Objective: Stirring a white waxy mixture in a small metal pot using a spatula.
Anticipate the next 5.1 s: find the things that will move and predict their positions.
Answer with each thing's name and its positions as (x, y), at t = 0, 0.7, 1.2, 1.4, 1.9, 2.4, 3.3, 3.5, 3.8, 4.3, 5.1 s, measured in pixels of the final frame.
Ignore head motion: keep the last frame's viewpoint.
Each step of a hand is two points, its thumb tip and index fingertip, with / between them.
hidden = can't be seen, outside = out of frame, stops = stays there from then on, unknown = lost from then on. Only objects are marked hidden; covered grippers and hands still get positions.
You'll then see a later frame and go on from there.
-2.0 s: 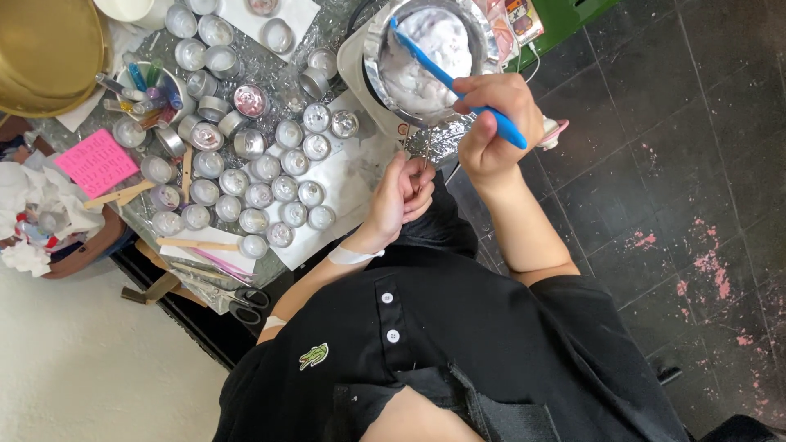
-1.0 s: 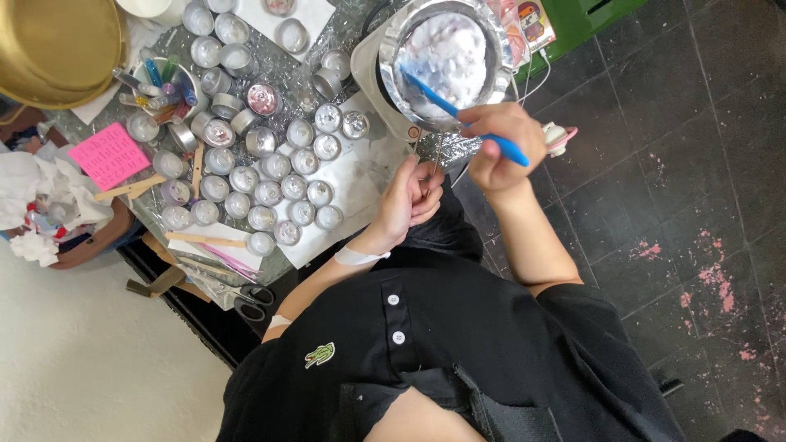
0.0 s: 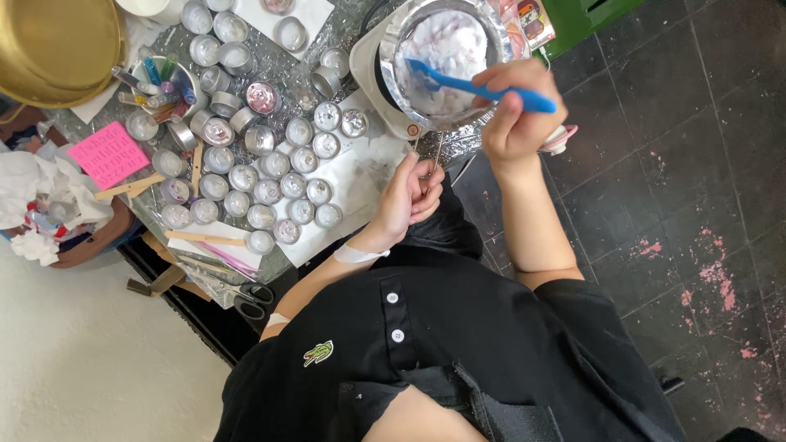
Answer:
blue silicone spatula: (473, 87) (503, 84) (472, 110) (450, 120) (521, 99) (481, 90) (532, 93) (498, 95) (467, 103) (486, 86) (467, 119)
right hand: (512, 98)/(499, 83) (548, 99)/(528, 78) (506, 146)/(489, 118) (471, 147)/(462, 129) (585, 121)/(562, 94) (528, 100)/(510, 86) (589, 98)/(568, 86) (547, 101)/(533, 89) (503, 100)/(497, 94) (531, 102)/(521, 79) (486, 141)/(480, 122)

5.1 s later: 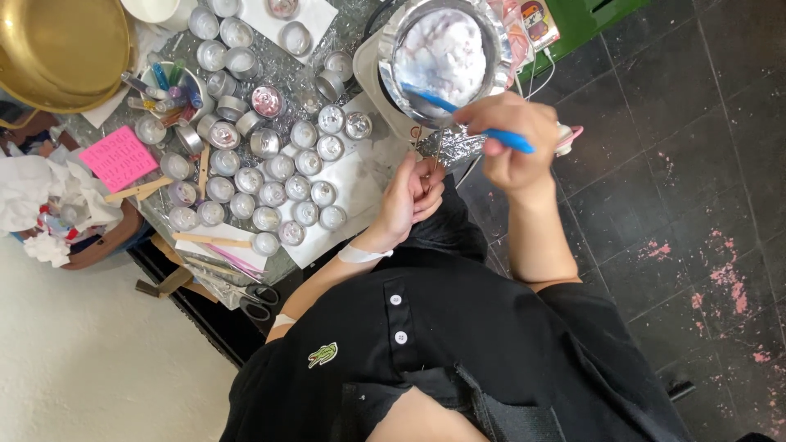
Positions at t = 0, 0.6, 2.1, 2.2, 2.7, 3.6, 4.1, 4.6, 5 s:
blue silicone spatula: (464, 115) (488, 67) (527, 70) (537, 66) (544, 50) (534, 46) (536, 42) stops
small metal pot with wire handle: (443, 60) (443, 56) (447, 36) stops
black hot plate knob: hidden hidden (474, 106) (474, 106) (474, 106) (453, 95) (455, 91) stops
left hand: (409, 151)/(430, 185) (408, 146)/(428, 180) (391, 140)/(443, 162) (393, 143)/(442, 165) (428, 151)/(462, 163) (457, 105)/(462, 106) (455, 114)/(462, 107) (468, 121)/(456, 105) (468, 125)/(453, 104)
right hand: (483, 137)/(478, 119) (533, 56)/(516, 58) (558, 84)/(557, 67) (569, 74)/(567, 55) (586, 55)/(578, 39) (570, 47)/(563, 37) (570, 44)/(566, 35) stops

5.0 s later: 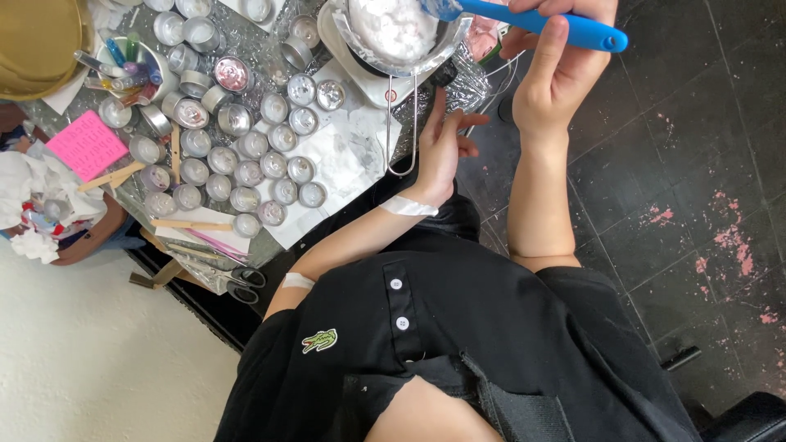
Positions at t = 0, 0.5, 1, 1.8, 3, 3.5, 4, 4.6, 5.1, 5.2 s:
blue silicone spatula: (518, 20) (520, 19) (521, 22) (520, 26) (521, 30) (533, 43) (461, 55) (446, 41) (541, 40) (555, 46)
small metal pot with wire handle: (397, 20) (397, 20) (397, 20) (397, 20) (397, 20) (397, 20) (386, 72) (367, 71) (375, 73) (374, 73)
black hot plate knob: (442, 75) (444, 73) (444, 74) (443, 77) (444, 77) (448, 107) stops
left hand: (456, 112)/(440, 89) (466, 115)/(438, 87) (467, 116)/(438, 90) (460, 107)/(447, 79) (461, 110)/(435, 85) (393, 142)/(449, 153) (392, 142)/(421, 171) stops
right hand: (555, 18)/(551, 7) (558, 20)/(551, 9) (559, 23)/(553, 13) (560, 27)/(553, 18) (563, 30)/(556, 19) (595, 32)/(580, 19) (488, 46)/(487, 36) (460, 29)/(457, 35) (605, 29)/(592, 17) (610, 36)/(605, 21)

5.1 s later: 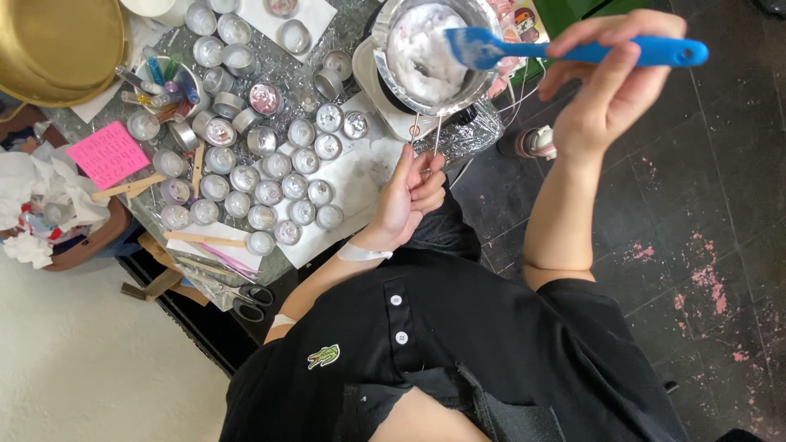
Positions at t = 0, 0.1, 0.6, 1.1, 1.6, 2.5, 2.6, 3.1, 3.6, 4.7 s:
blue silicone spatula: (565, 50) (579, 56) (548, 55) (536, 33) (569, 53) (570, 61) (583, 64) (551, 50) (529, 36) (514, 34)
right hand: (625, 44)/(612, 34) (630, 49)/(624, 38) (581, 41)/(574, 36) (555, 13)/(543, 7) (611, 46)/(598, 39) (624, 54)/(606, 46) (634, 61)/(615, 48) (598, 29)/(579, 28) (556, 6)/(533, 23) outside/(529, 13)

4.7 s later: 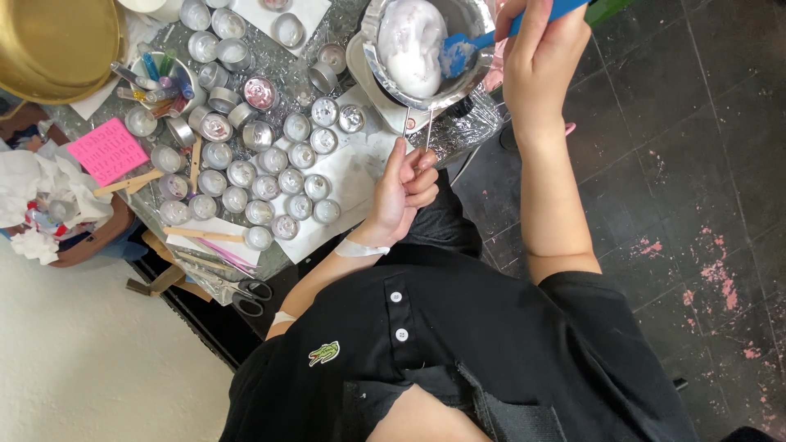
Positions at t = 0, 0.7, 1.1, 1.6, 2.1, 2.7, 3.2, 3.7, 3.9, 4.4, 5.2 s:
blue silicone spatula: (510, 27) (554, 42) (547, 52) (507, 86) (499, 81) (483, 61) (544, 50) (481, 60) (493, 50) (549, 74) (523, 55)
right hand: outside/(525, 5) (582, 29)/(600, 23) (585, 39)/(582, 32) (541, 98)/(536, 76) (523, 81)/(521, 68) (497, 44)/(496, 50) (591, 50)/(584, 35) (488, 36)/(491, 42) (493, 36)/(501, 43) (578, 91)/(577, 69) (550, 31)/(540, 33)

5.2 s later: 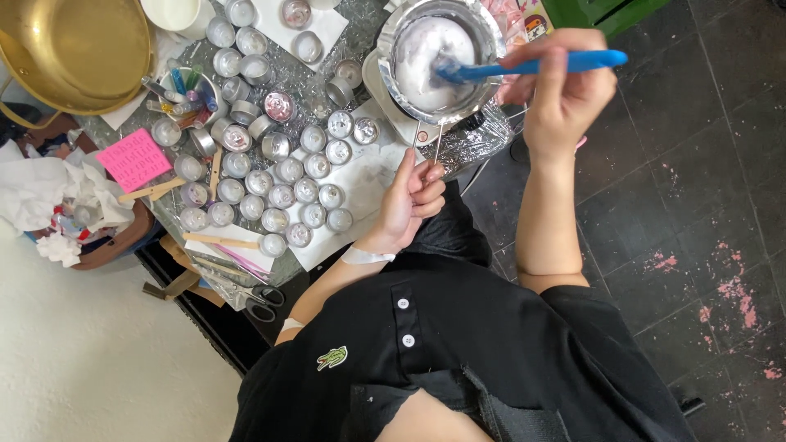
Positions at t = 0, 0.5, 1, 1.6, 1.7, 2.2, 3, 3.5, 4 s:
blue silicone spatula: (524, 68) (492, 70) (489, 45) (499, 62) (490, 56) (494, 73) (484, 58) (493, 50) (502, 53)
right hand: (551, 45)/(541, 47) (508, 65)/(515, 52) (494, 31)/(507, 21) (508, 30)/(527, 45) (496, 23)/(515, 37) (499, 59)/(517, 58) (490, 54)/(497, 47) (502, 25)/(511, 32) (530, 22)/(526, 36)

